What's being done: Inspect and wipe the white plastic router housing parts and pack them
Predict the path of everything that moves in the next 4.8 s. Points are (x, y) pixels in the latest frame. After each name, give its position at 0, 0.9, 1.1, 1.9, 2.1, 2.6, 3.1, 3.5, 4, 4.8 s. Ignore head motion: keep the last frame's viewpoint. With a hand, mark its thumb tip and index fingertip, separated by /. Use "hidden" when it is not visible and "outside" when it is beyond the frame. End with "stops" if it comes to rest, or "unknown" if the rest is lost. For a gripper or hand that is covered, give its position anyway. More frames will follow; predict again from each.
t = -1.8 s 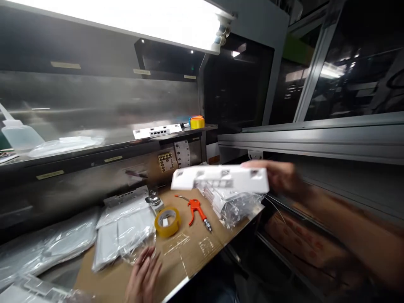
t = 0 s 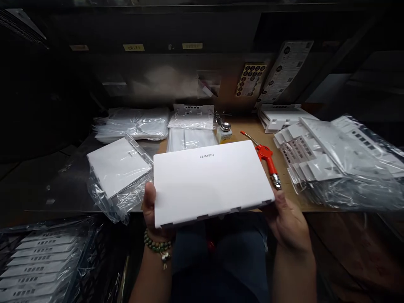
white plastic router housing: (211, 183) (202, 187) (206, 184) (222, 191) (221, 191) (180, 194) (173, 182) (168, 182) (172, 180) (177, 175)
small white wiping pad: (230, 153) (230, 153) (230, 153) (230, 153) (230, 153) (227, 152) (232, 125) (226, 127) (226, 126) (222, 127)
left hand: (146, 180)/(175, 163) (152, 187)/(163, 172) (165, 181)/(164, 175) (176, 196)/(184, 193) (185, 201)/(185, 191) (168, 211)/(174, 200) (163, 204)/(165, 194) (161, 202)/(161, 191) (165, 200)/(163, 190) (172, 199)/(168, 189)
right hand: (275, 191)/(258, 182) (262, 198)/(253, 187) (261, 195)/(254, 183) (265, 197)/(267, 185) (266, 195)/(267, 186) (227, 146)/(230, 147) (233, 123)/(235, 125) (228, 123)/(227, 122) (229, 125)/(227, 125) (220, 132)/(217, 127)

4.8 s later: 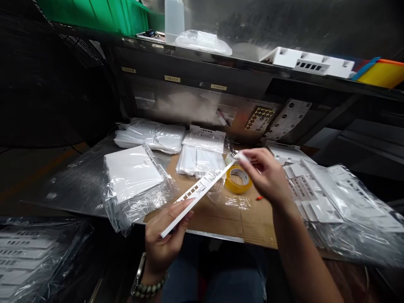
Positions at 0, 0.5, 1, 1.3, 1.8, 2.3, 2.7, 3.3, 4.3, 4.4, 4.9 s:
white plastic router housing: (198, 193) (199, 198) (204, 198) (206, 199) (221, 207) (238, 206) (215, 195) (208, 197) (194, 200) (197, 202) (198, 204)
small white wiping pad: (240, 157) (203, 208) (198, 222) (197, 220) (272, 182) (299, 205) (271, 207) (203, 236) (266, 214) (254, 217) (257, 217)
left hand: (188, 215)/(192, 205) (194, 220)/(203, 209) (199, 222)/(209, 210) (200, 222)/(209, 209) (202, 222)/(209, 214) (184, 182)/(213, 182) (187, 178)/(206, 170) (192, 182)/(207, 175) (158, 191)/(182, 195) (158, 193)/(178, 191) (158, 197)/(177, 191)
right hand: (240, 160)/(237, 156) (208, 215)/(203, 209) (211, 218)/(204, 216) (211, 216)/(204, 215) (280, 180)/(270, 179) (308, 200)/(293, 198) (272, 211)/(274, 201) (205, 244)/(202, 241) (271, 215)/(271, 212) (261, 217)/(260, 214) (265, 220)/(266, 215)

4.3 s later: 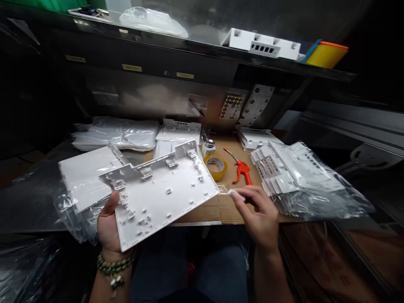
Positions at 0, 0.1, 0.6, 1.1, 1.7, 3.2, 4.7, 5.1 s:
white plastic router housing: (161, 194) (165, 195) (165, 197) (177, 213) (190, 207) hidden (94, 278) (120, 267)
small white wiping pad: (235, 194) (225, 200) (227, 199) (228, 165) (222, 166) (213, 167) stops
orange air blow gun: (243, 170) (243, 170) (243, 170) (243, 170) (243, 170) (244, 173) (190, 265) (201, 261)
left hand: (118, 190)/(145, 190) (119, 193)/(140, 186) (119, 197)/(137, 186) (131, 206)/(146, 176) (168, 195)/(170, 173) unknown
right hand: (236, 195)/(236, 192) (228, 198)/(226, 195) (231, 200)/(230, 195) (235, 167)/(233, 163) (225, 170)/(225, 168) (248, 179)/(249, 176) (187, 280)/(193, 267) (197, 280)/(198, 266)

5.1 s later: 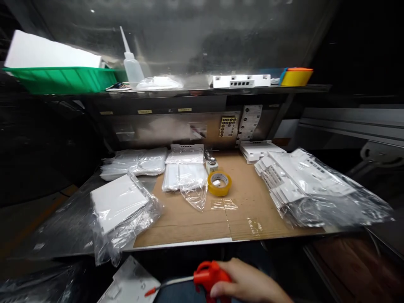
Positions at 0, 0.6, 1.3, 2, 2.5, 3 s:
white plastic router housing: (138, 292) (180, 265) (258, 226) (243, 239) (225, 230) (208, 221)
orange air blow gun: (211, 277) (251, 183) stops
clear plastic bag: (194, 194) (194, 194) (195, 195) (206, 194) (208, 187) (201, 181)
right hand: (210, 299)/(212, 288) (237, 201)/(234, 197) (296, 231)/(280, 227) (279, 229)/(265, 227) unknown

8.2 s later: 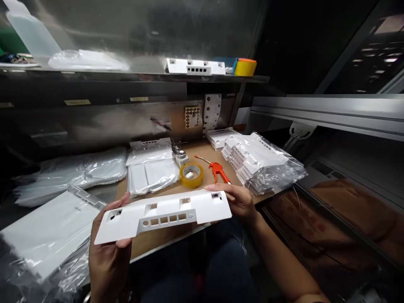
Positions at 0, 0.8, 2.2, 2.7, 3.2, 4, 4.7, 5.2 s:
white plastic router housing: (164, 215) (186, 222) hidden (129, 231) (143, 227) (162, 222) (176, 219) (180, 215)
small white wiping pad: (190, 175) (190, 175) (183, 171) (142, 233) (172, 225) (206, 194) (216, 189) (224, 186)
left hand: (134, 230)/(122, 200) (158, 245)/(136, 214) unknown
right hand: (218, 197)/(211, 187) (219, 212)/(218, 200) (186, 173)/(182, 166) (158, 226)/(150, 222) (182, 223)/(180, 220) (207, 193)/(203, 191) (215, 192)/(211, 191) (228, 184)/(224, 185)

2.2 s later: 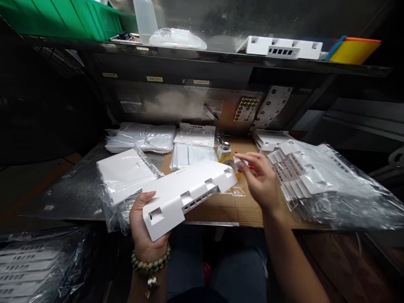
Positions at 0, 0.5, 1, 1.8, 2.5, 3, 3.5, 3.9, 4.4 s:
white plastic router housing: hidden (178, 198) (188, 200) (203, 202) (215, 205) (222, 203) (234, 207) (226, 201) (209, 187)
small white wiping pad: (239, 162) (198, 204) (230, 210) (254, 194) (269, 194) (282, 193) (282, 198) (277, 202) (200, 220)
right hand: (237, 164)/(234, 156) (204, 205)/(201, 198) (230, 212)/(230, 208) (253, 193)/(245, 189) (261, 195)/(253, 193) (285, 193)/(274, 192) (289, 196)/(275, 203) (284, 200)/(275, 197) (206, 224)/(201, 214)

